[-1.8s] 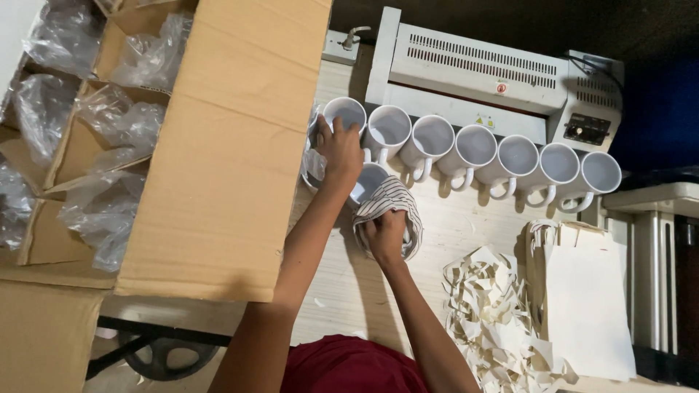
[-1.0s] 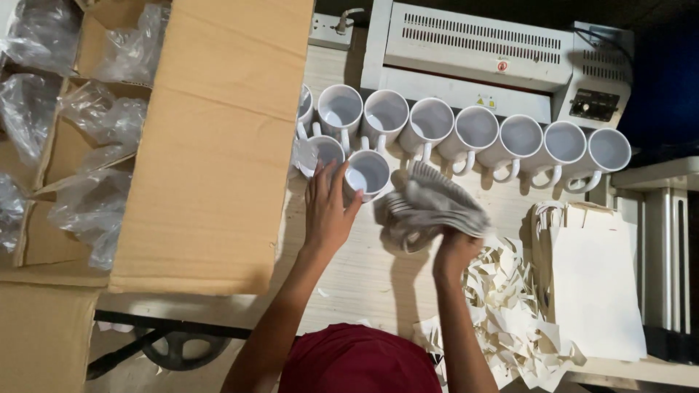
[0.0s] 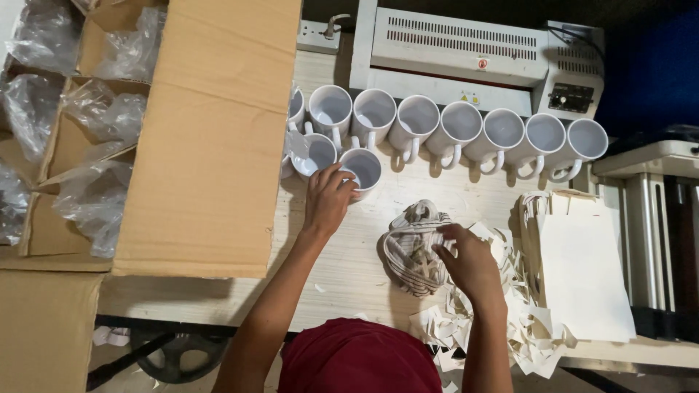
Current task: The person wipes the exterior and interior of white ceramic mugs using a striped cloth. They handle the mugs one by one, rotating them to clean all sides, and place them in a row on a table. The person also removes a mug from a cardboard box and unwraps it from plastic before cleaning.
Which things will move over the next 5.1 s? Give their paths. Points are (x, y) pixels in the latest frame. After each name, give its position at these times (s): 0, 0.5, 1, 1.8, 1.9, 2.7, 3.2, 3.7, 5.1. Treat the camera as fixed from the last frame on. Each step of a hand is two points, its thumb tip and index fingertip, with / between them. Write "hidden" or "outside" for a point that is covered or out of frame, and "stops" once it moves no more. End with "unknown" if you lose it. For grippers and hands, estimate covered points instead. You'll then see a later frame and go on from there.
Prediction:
white ceramic mug: (359, 172) (360, 171) (361, 170) (362, 158) (361, 158) (355, 154) stops
left hand: (354, 192)/(355, 187) (355, 191)/(354, 184) (355, 189)/(353, 181) (359, 176)/(359, 169) (360, 176)/(360, 169) (348, 231)/(346, 217) (306, 338)/(314, 332) outside outside
right hand: (435, 246)/(442, 231) (399, 168)/(402, 164) (369, 140)/(377, 124) (379, 140)/(379, 120) (381, 140)/(378, 119) (389, 175)/(389, 147) (386, 257)/(385, 238) (420, 259)/(418, 246) unknown

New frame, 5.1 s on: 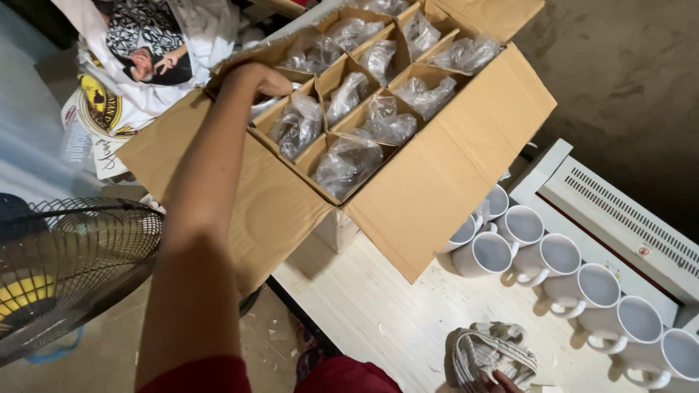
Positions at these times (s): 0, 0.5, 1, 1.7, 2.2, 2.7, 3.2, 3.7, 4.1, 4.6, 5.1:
striped cloth: (491, 355) (491, 355) (491, 355) (491, 355) (491, 355) (529, 367) (567, 370) stops
white ceramic mug: (265, 105) (275, 91) (346, 65) (522, 304) (449, 301) (459, 326) (481, 332) stops
clear plastic bag: (263, 107) (271, 96) (350, 73) (540, 317) (460, 315) (456, 324) (481, 328) (477, 340) (478, 340) (480, 334) (475, 334)
left hand: (288, 93)/(279, 96) (292, 77)/(285, 67) (351, 46)/(330, 37) (535, 315)/(519, 309) (470, 325)/(458, 318) (465, 351)/(464, 352) (496, 380)/(489, 343) (470, 371)/(484, 299) (463, 364)/(476, 297) (474, 363)/(484, 294) (467, 365)/(471, 295)

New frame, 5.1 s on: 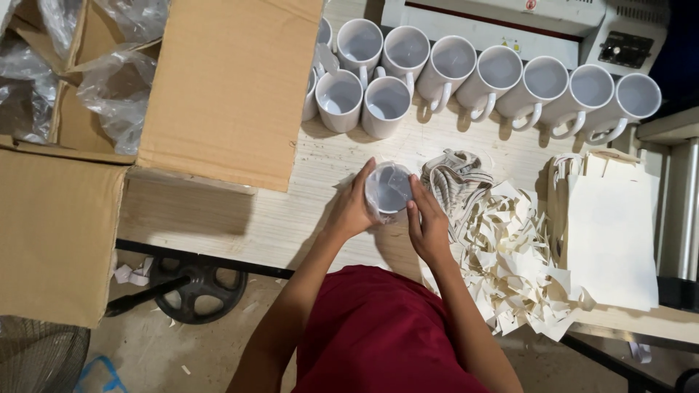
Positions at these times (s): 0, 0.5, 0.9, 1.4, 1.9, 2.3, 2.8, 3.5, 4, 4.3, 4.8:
clear plastic bag: (387, 193) (385, 189) (389, 206) (386, 208) (387, 214) (395, 220) (397, 219) (399, 217) (400, 219) (395, 218) (393, 216)
left hand: (395, 222)/(369, 158) (394, 213)/(369, 162) (373, 192)/(364, 167) (402, 224)/(368, 159) (393, 218)/(371, 166) (392, 220)/(372, 167) (387, 218)/(367, 169) (396, 221)/(367, 164) (391, 220)/(370, 169) (383, 218)/(351, 164) (378, 218)/(359, 163)
right hand: (409, 201)/(412, 177) (407, 203)/(407, 170) (418, 192)/(411, 177) (387, 210)/(405, 166) (394, 208)/(421, 166) (419, 189)/(406, 185) (367, 218)/(391, 157) (421, 210)/(424, 201) (432, 215)/(432, 207) (423, 214)/(433, 189) (419, 216)/(421, 201)

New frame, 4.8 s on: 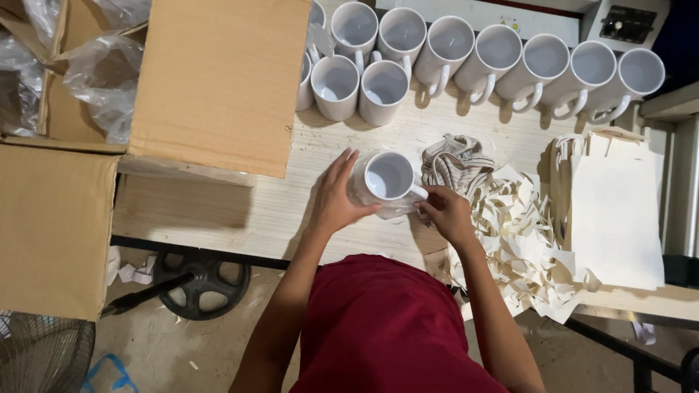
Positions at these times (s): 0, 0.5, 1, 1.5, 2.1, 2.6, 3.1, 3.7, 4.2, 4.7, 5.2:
white ceramic mug: (388, 179) (388, 182) (389, 183) (389, 183) (380, 181) (382, 183) (402, 172) (404, 175) (412, 182) (400, 183) (389, 184)
clear plastic bag: (393, 205) (395, 209) (382, 208) (369, 201) (369, 203) (365, 208) (366, 197) (340, 183) (366, 172) (395, 196) (317, 195)
left hand: (378, 207)/(357, 153) (383, 207)/(363, 154) (347, 190)/(360, 170) (339, 178)/(344, 160) (351, 173)/(341, 166) (348, 170)/(347, 172) (342, 171)/(350, 170) (304, 167)/(320, 165) (333, 159)/(339, 153) (410, 199)/(382, 147) (318, 197)/(327, 186)
right hand: (419, 204)/(421, 190) (413, 199)/(417, 183) (418, 211)/(418, 193) (416, 197)/(417, 180) (403, 185)/(399, 202) (400, 189)/(395, 205) (424, 180)/(414, 196) (420, 182)/(415, 200) (409, 201)/(423, 206) (384, 207)/(398, 182) (393, 205)/(396, 187)

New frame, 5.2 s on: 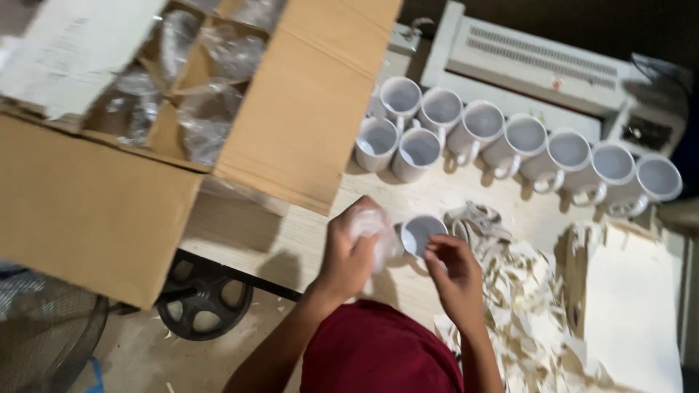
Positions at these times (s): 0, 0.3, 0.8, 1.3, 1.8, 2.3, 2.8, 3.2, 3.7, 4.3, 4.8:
striped cloth: (478, 229) (478, 229) (478, 229) (478, 229) (478, 229) (478, 247) (473, 264) (472, 265) (439, 276) (463, 275) (461, 262)
white ceramic mug: (422, 237) (422, 237) (422, 237) (422, 237) (422, 237) (422, 237) (421, 247) (405, 237) (413, 239) (434, 260) (428, 259)
clear plastic bag: (372, 233) (241, 202) hidden hidden hidden hidden hidden hidden hidden hidden hidden
left hand: (372, 234)/(383, 226) (226, 195)/(227, 151) (84, 92)/(82, 75) (60, 63)/(56, 63) (229, 213)/(208, 162) (423, 299)/(408, 263) (427, 276)/(416, 220) (402, 235)/(406, 223) (385, 221)/(423, 227) (422, 242)/(425, 245) (454, 268)/(416, 209)
right hand: (427, 255)/(433, 239) (448, 241)/(448, 229) (454, 245)/(455, 237) (457, 253)/(457, 245) (470, 261)/(471, 254) (461, 272)/(469, 270) (484, 276)/(493, 246) (478, 283)/(501, 245) (426, 292)/(440, 265) (468, 261)/(443, 258) (461, 260)/(454, 246)

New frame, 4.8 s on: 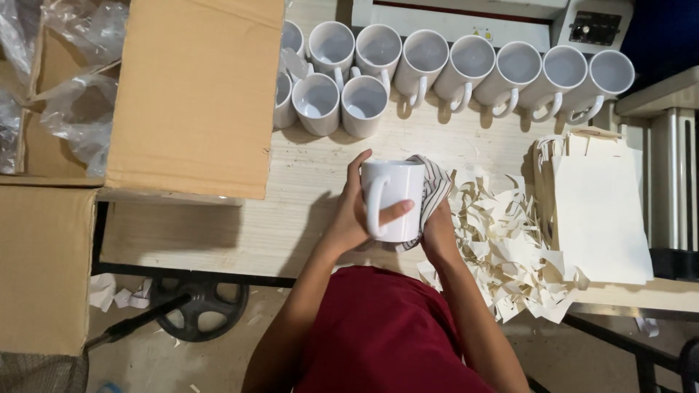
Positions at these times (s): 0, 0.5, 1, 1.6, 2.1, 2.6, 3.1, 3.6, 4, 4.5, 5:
striped cloth: (433, 194) (406, 213) (420, 224) (413, 215) (385, 232) (413, 197) (414, 192) (428, 208) (414, 218) (413, 202) (430, 231)
white ceramic mug: (392, 200) (372, 205) (378, 206) (369, 214) (355, 190) (379, 188) (378, 189) (390, 209) (380, 196) (378, 197) (394, 208)
left hand: (411, 205)/(366, 151) (372, 186)/(362, 164) (348, 175)/(379, 177) (347, 177)/(384, 185) (329, 165)/(349, 157) (402, 198)/(353, 145) (405, 201)/(352, 146) (403, 209)/(371, 158) (388, 190)/(367, 151) (392, 197)/(357, 157) (401, 192)/(373, 155)
right hand: (425, 193)/(417, 181) (393, 224)/(392, 199) (417, 230)/(413, 212) (403, 244)/(403, 231) (379, 256)/(386, 216) (396, 191)/(393, 181) (392, 194)/(404, 170) (426, 175)/(404, 171) (404, 210)/(409, 184) (397, 203)/(409, 170) (427, 179)/(407, 175)

